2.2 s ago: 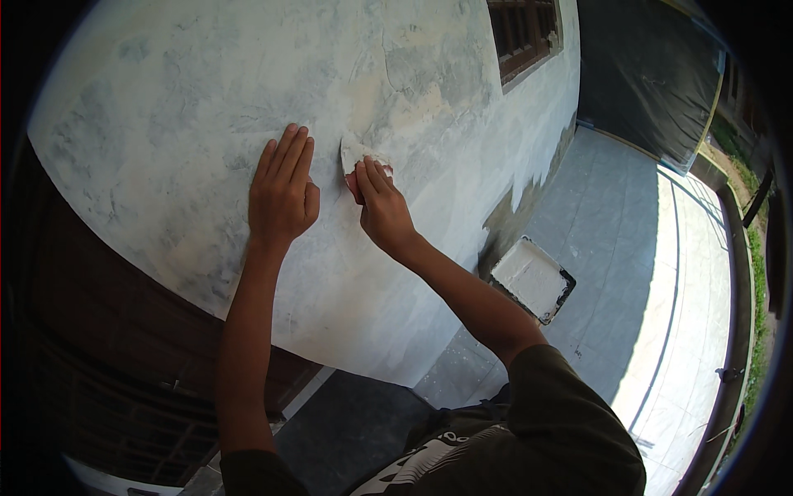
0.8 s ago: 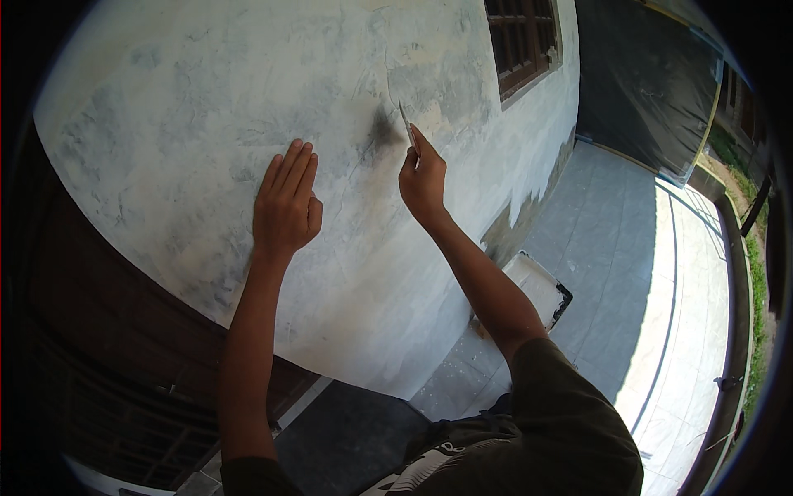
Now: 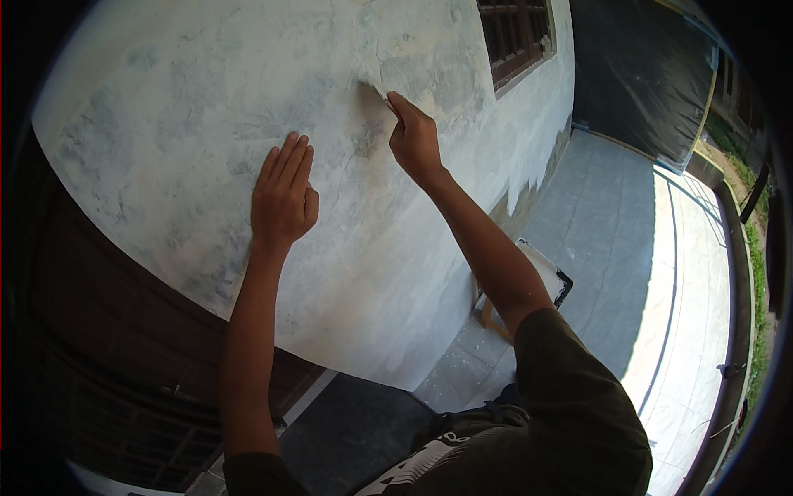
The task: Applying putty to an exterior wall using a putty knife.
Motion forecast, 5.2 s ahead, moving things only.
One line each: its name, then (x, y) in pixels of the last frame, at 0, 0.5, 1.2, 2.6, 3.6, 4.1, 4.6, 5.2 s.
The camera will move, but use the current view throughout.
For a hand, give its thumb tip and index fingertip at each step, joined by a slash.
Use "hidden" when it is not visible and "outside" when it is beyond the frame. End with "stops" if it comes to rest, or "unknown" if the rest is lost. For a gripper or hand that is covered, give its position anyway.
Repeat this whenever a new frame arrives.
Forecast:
putty knife with red handle: (383, 95) (382, 249) (388, 270) (353, 132) (362, 114) (390, 152) (380, 289) (383, 94)
left hand: (301, 184)/(307, 149) (300, 183)/(305, 148) (299, 185)/(304, 149) (286, 185)/(283, 143) (286, 186)/(281, 148) (293, 184)/(290, 144) (286, 190)/(285, 154) (289, 190)/(288, 154)
right hand: (394, 120)/(388, 101) (401, 249)/(384, 238) (396, 273)/(382, 257) (357, 158)/(347, 135) (366, 127)/(363, 124) (400, 176)/(388, 158) (398, 293)/(383, 278) (404, 112)/(393, 96)

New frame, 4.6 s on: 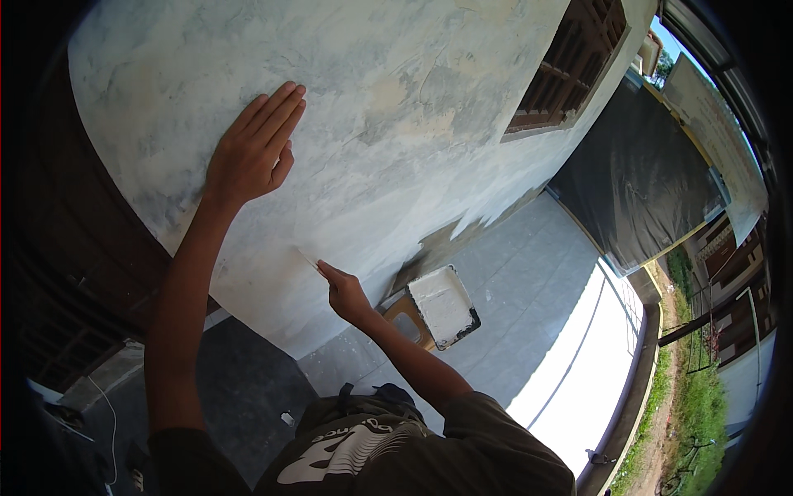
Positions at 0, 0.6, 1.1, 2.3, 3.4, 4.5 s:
putty knife with red handle: (313, 264) (415, 92) (355, 217) (414, 104) (306, 227) (293, 244)
right hand: (328, 274)/(320, 254) (423, 119)/(422, 99) (368, 216)/(364, 202) (421, 129)/(420, 111) (310, 244)/(306, 223) (311, 249)/(299, 235)

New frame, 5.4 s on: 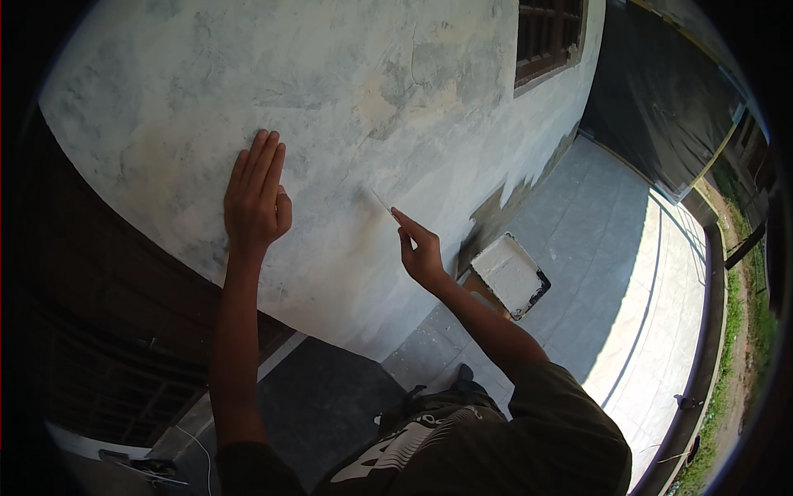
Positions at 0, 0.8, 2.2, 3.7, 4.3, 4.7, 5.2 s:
putty knife with red handle: (388, 207) (376, 260) (358, 149) (373, 110) (386, 102) (379, 252) (378, 93)
left hand: (271, 184)/(281, 142) (268, 185)/(279, 141) (285, 171)/(291, 133) (272, 178)/(284, 139) unknown
right hand: (402, 231)/(393, 211) (392, 262)/(377, 247) (372, 167)/(366, 148) (391, 129)/(377, 108) (393, 130)/(389, 102) (392, 251)/(375, 241) (405, 102)/(385, 85)

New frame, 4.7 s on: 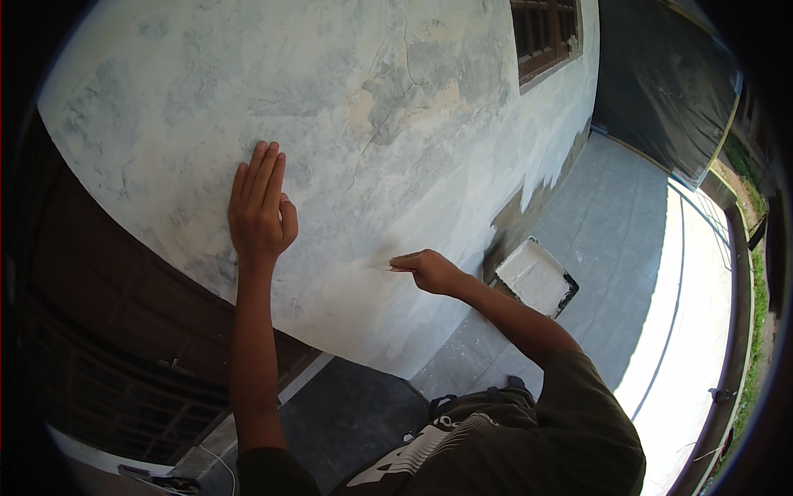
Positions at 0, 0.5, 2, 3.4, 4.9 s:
putty knife with red handle: (392, 268) (371, 101) (383, 96) (421, 214) (377, 198)
right hand: (405, 265)/(386, 257) (399, 107)/(376, 92) (412, 108)/(391, 91) (437, 226)/(425, 211) (393, 226)/(370, 203)

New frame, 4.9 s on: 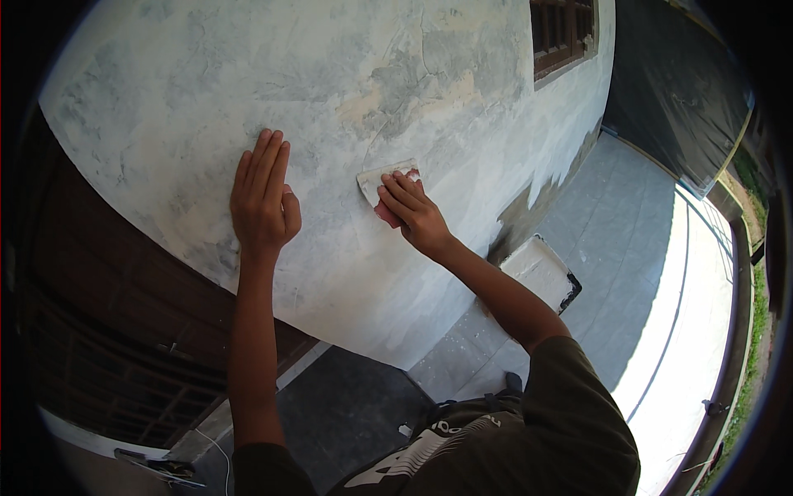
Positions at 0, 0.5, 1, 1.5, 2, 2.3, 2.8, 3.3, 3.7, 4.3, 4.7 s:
putty knife with red handle: (387, 186) (372, 108) (377, 127) (414, 179) (363, 179) (399, 228) (370, 105) (393, 264) (514, 287) (568, 315) (573, 323)
right hand: (401, 214)/(379, 190) (396, 121)/(380, 103) (394, 149)/(376, 133) (429, 190)/(419, 174) (375, 207)/(358, 180) (413, 238)/(401, 223) (397, 126)/(379, 100) (409, 269)/(398, 257) (516, 288)/(514, 282) (573, 316)/(570, 309) (576, 323)/(576, 317)

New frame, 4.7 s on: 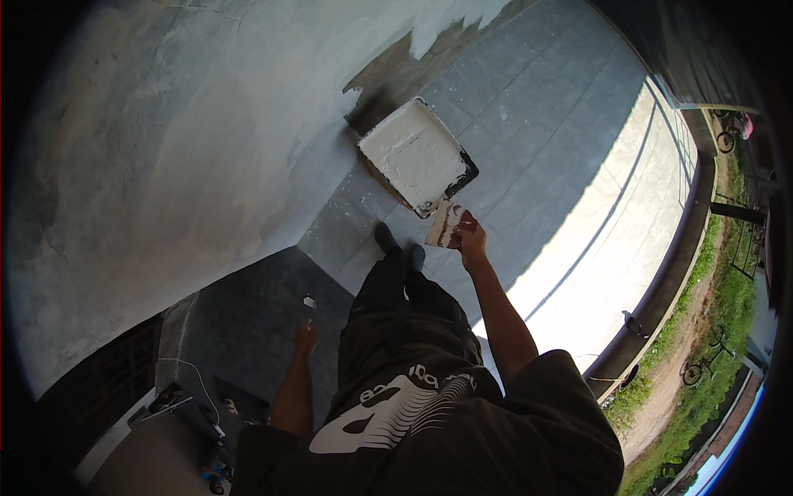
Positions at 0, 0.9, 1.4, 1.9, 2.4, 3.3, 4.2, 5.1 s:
putty knife with red handle: (450, 226) (436, 147) (431, 152) (429, 152) (407, 167) (392, 172) (393, 183) (389, 179)
left hand: (314, 323)/(308, 318) (378, 197)/(368, 193) (375, 193)/(371, 190) stops
right hand: (453, 228)/(456, 218) (439, 144)/(444, 135) (436, 149)/(441, 142) (433, 150)/(438, 141) (411, 164)/(414, 155) (396, 169)/(397, 160) (398, 180)/(398, 171) (394, 178)/(393, 171)

